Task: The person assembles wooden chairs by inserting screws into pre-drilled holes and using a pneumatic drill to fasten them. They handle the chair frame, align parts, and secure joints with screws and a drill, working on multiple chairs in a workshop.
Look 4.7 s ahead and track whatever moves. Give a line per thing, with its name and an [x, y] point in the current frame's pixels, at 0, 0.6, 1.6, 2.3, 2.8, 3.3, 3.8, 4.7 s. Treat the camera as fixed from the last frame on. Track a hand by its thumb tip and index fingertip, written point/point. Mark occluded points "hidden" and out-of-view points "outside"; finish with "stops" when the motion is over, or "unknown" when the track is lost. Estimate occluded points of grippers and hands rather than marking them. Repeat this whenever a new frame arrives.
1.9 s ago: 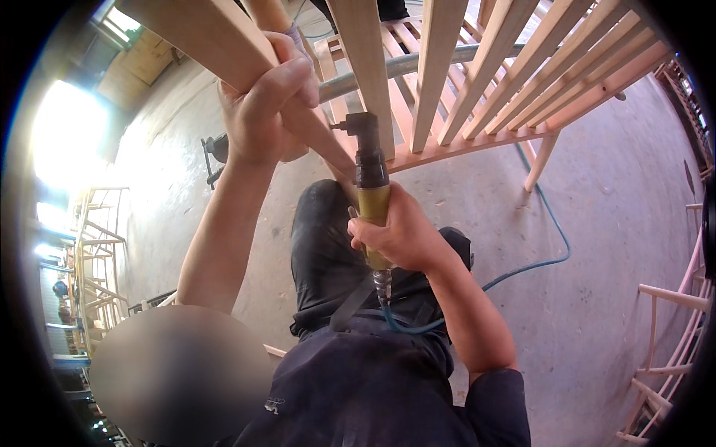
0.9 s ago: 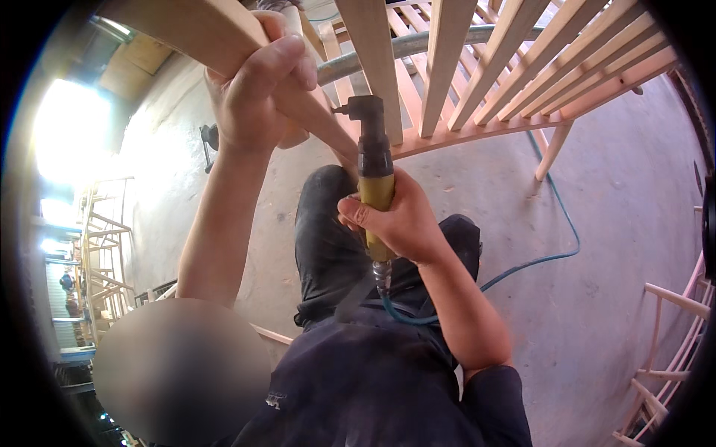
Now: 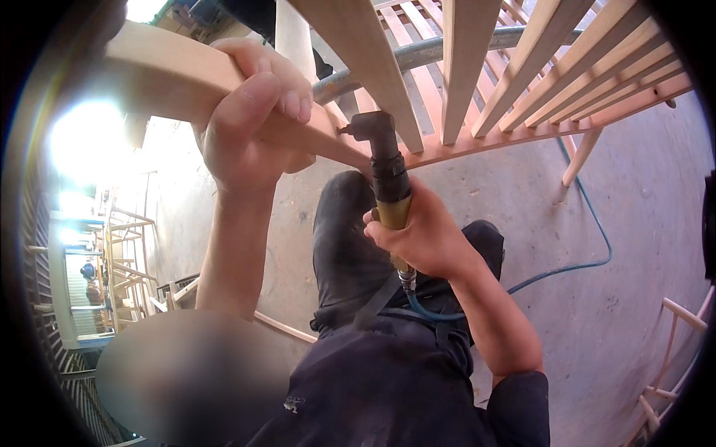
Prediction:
left hand: [258, 85]/[262, 78] [315, 201]/[273, 177] [424, 166]/[436, 165] [417, 173]/[426, 169] [415, 175]/[423, 171] [418, 175]/[422, 169] [415, 160]/[424, 164] [408, 168]/[417, 175]
right hand: [372, 224]/[382, 198] [370, 195]/[373, 209] [371, 217]/[373, 213] [382, 211]/[387, 179] [380, 225]/[386, 185] [381, 225]/[388, 184] [367, 220]/[389, 158] [369, 234]/[387, 192]

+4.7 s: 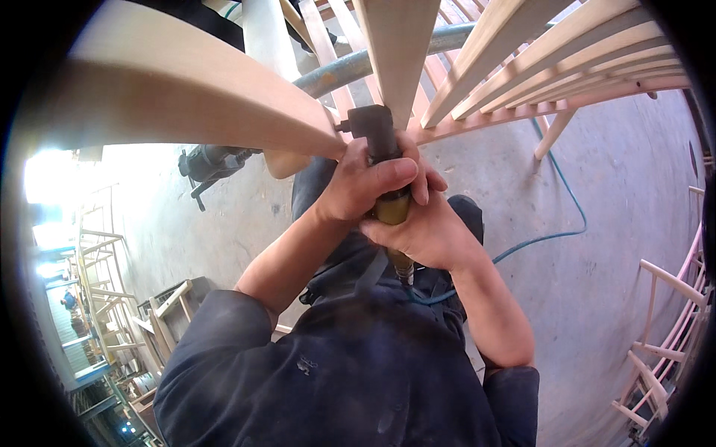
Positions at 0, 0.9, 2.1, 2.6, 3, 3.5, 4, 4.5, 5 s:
yellow and black pneumatic angle drill: [389, 192] [399, 187] [405, 186] stops
left hand: [411, 166]/[417, 171] [415, 155]/[413, 166] [292, 195]/[373, 100] [334, 155]/[388, 114] [325, 155]/[385, 131] [344, 136]/[368, 123] [355, 153]/[387, 126] [352, 130]/[399, 88] [353, 152]/[390, 128]
right hand: [365, 232]/[377, 185] [380, 230]/[390, 157] [374, 226]/[384, 214] [375, 229]/[389, 217] [375, 230]/[391, 219] [372, 232]/[390, 217] [370, 231]/[383, 215] stops

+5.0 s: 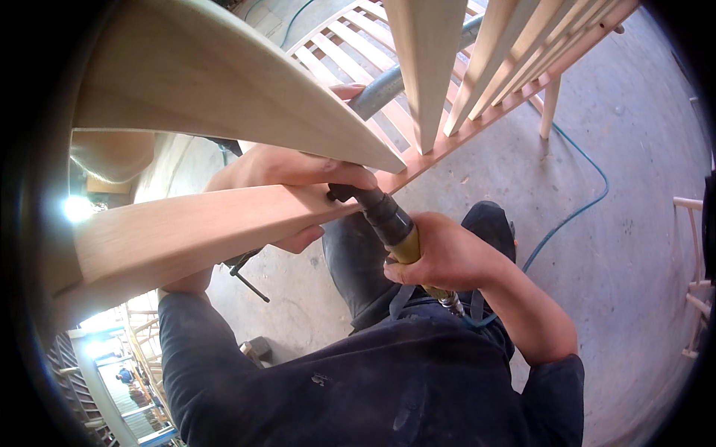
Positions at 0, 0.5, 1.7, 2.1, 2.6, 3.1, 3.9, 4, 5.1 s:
yellow and black pneumatic angle drill: [401, 236] [398, 238] [549, 279] stops
left hand: [351, 214]/[375, 184] [364, 179]/[367, 108] [267, 202]/[257, 189] [222, 192]/[233, 187] [276, 139]/[257, 130] [225, 117]/[229, 110] [211, 82]/[211, 82] [202, 90]/[202, 91] [269, 177]/[262, 178]
right hand: [393, 272]/[402, 253] [390, 274]/[400, 255] [540, 287]/[547, 284] [540, 288]/[549, 284] [544, 293]/[554, 286] [505, 344]/[518, 339] [532, 398]/[532, 400] [532, 395]/[534, 399] [562, 281]/[562, 278]

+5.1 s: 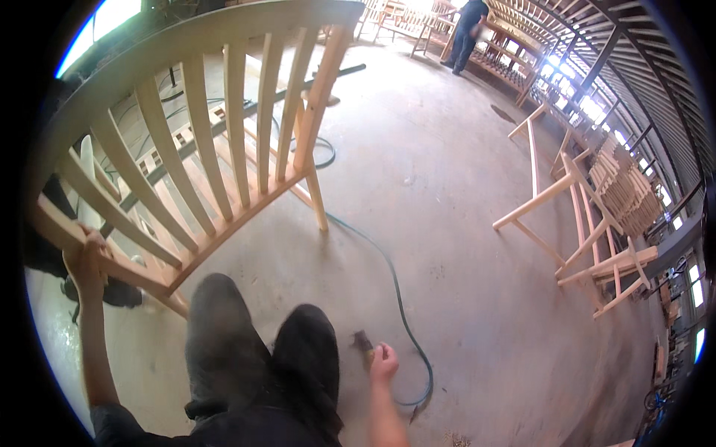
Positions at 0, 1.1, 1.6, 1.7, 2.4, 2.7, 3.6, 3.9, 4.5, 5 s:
slatted wooden chair frame: [201, 162] [207, 170] [190, 181] [200, 172] [200, 155] stops
small metal screw: hidden hidden [344, 134] [336, 134] [281, 134] [288, 131] [290, 133] [290, 130] [293, 131] hidden
left hand: [95, 237]/[92, 237] [71, 279]/[69, 280] [53, 280]/[55, 279] [51, 269]/[52, 270] [53, 272]/[54, 269] [96, 282]/[75, 291] [292, 142]/[290, 131] [297, 138]/[293, 133] [295, 133]/[291, 135] [291, 135]/[288, 136]
right hand: [381, 347]/[382, 345] [327, 78]/[308, 80] [340, 139]/[344, 135] [317, 156]/[315, 153] [278, 141]/[275, 137] [293, 135]/[289, 132] [302, 138]/[288, 136] [323, 145]/[322, 141] [322, 116]/[318, 112] [318, 121]/[316, 114]

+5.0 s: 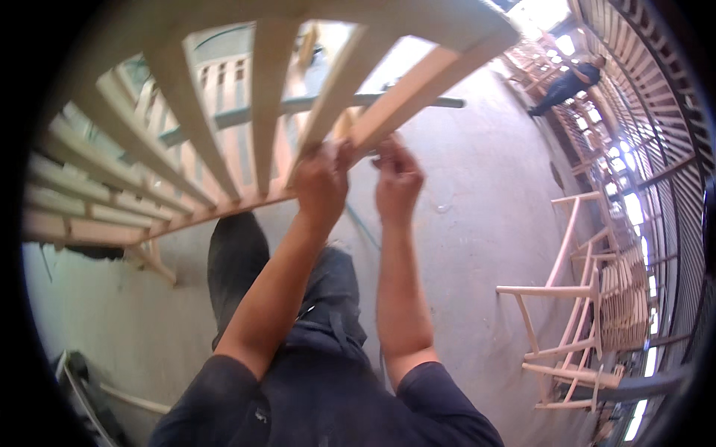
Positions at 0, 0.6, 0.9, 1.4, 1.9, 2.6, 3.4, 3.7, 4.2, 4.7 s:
small metal barrel nut: [377, 154] [378, 135] [377, 139] [375, 136] [377, 134] [376, 136] [376, 137] hidden hidden hidden
left hand: [345, 147]/[342, 144] [342, 141]/[337, 138] [341, 147]/[335, 146] [338, 144]/[331, 144] [336, 144]/[330, 145] [340, 144]/[335, 144] [351, 167]/[348, 144] [338, 162]/[346, 147] [338, 165]/[340, 144] [356, 168]/[349, 134]
right hand: [385, 144]/[387, 131] [382, 138]/[384, 122] [380, 145]/[380, 130] [380, 144]/[380, 129] [382, 142]/[379, 132] [381, 144]/[379, 130] [380, 146]/[379, 131] [383, 248]/[386, 238] [326, 354]/[333, 352] [326, 362]/[332, 364]

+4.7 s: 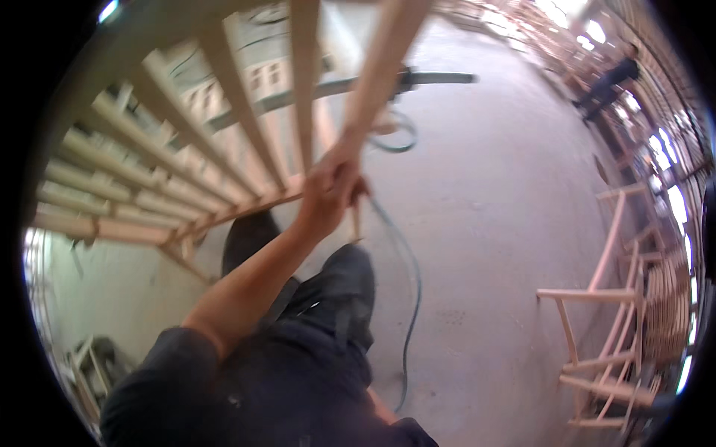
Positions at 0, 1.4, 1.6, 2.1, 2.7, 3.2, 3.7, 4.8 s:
yellow and black pneumatic angle drill: hidden [330, 257] [340, 247] [375, 256] [383, 277] [349, 230] [368, 211] [366, 207]
left hand: [355, 162]/[350, 130] [320, 234]/[339, 223] [345, 226]/[355, 208] [393, 224]/[387, 245] [400, 259]/[401, 263] [345, 190]/[356, 200] [368, 171]/[367, 183] [372, 164]/[368, 177]
right hand: [353, 364]/[359, 365] [319, 310]/[338, 269] [327, 293]/[349, 273] [380, 291]/[373, 276] [369, 316]/[381, 303] [377, 269]/[359, 278] [404, 240]/[376, 258] [404, 233]/[371, 255]

